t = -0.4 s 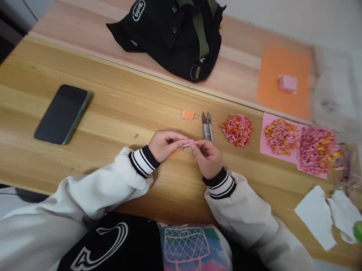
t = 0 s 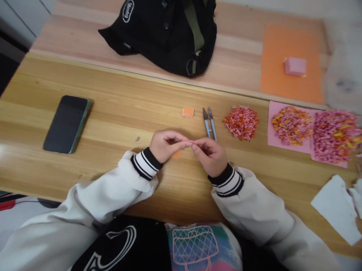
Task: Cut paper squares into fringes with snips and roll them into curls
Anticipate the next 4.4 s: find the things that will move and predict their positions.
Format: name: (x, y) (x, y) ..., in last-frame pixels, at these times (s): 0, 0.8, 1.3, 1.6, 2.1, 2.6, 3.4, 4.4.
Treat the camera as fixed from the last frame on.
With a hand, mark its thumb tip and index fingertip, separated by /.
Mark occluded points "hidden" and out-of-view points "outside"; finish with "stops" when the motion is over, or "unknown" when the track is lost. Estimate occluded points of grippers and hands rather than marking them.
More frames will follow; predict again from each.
left hand: (194, 145)/(190, 143) (194, 143)/(193, 140) (192, 139)/(193, 138) (194, 144)/(194, 139) (192, 140)/(192, 140) (192, 135)/(192, 138) (192, 139)/(191, 138) (192, 146)/(195, 139)

